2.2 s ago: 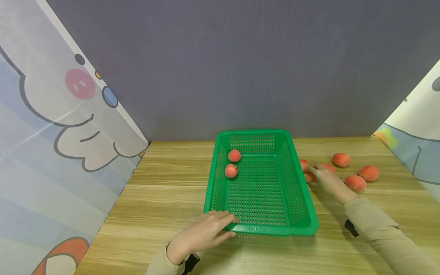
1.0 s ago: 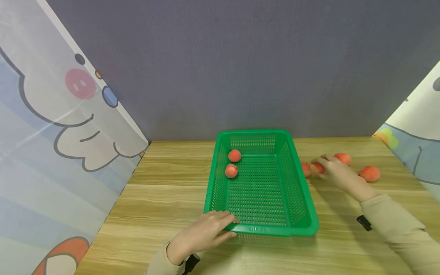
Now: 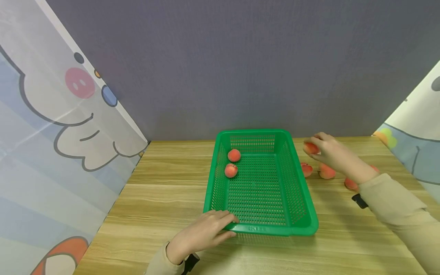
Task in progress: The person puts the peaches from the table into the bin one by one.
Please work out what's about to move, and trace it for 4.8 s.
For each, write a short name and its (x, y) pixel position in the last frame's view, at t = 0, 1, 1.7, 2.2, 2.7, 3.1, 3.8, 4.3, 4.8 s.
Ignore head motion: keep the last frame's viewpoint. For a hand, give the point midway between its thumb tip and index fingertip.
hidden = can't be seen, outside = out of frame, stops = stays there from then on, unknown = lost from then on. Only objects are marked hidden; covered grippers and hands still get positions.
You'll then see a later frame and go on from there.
peach: (311, 148) (272, 145) (247, 154) (237, 163) (232, 173) (231, 180) (230, 187) (230, 191) (230, 191)
right hand: (311, 149) (273, 148) (246, 158) (235, 166) (231, 178) (229, 184) (228, 193) (228, 196) (228, 198)

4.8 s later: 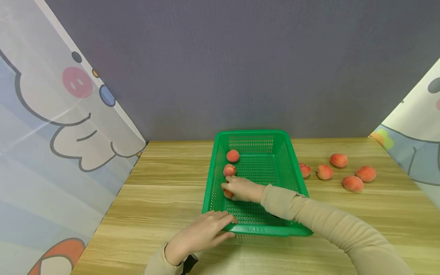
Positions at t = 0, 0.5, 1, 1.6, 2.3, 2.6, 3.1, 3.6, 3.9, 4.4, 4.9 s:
right hand: (227, 199) (227, 199) (227, 200) (226, 191) (240, 165) (253, 153) (284, 140) (302, 140) (303, 145) (302, 154) (302, 162)

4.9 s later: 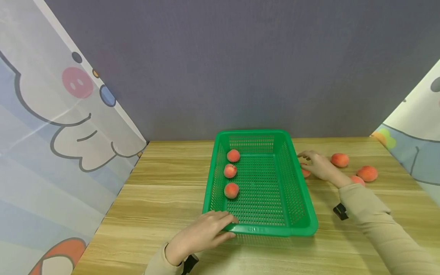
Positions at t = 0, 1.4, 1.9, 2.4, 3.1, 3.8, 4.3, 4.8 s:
peach: (305, 172) hidden hidden hidden (308, 164) (309, 157) (310, 149) (307, 143)

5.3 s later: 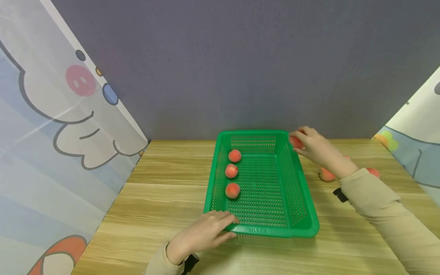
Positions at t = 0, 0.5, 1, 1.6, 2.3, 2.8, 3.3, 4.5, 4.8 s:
peach: (296, 141) (281, 142) (264, 148) (241, 163) (232, 185) (230, 196) (230, 203) (230, 208) (231, 207)
right hand: (295, 144) (279, 146) (263, 152) (239, 170) (230, 192) (228, 206) (228, 213) (227, 220) (227, 219)

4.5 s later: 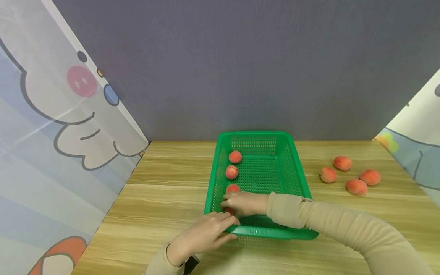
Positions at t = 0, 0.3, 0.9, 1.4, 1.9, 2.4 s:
right hand: (227, 222) (227, 220) (234, 202) (245, 176) (272, 152) (301, 142)

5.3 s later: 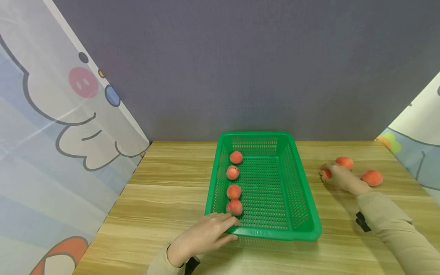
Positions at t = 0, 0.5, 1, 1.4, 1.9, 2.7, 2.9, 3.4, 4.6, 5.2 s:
peach: hidden hidden (325, 163) (323, 153) (318, 145) (288, 136) (281, 136) (264, 140) (256, 154) (257, 157)

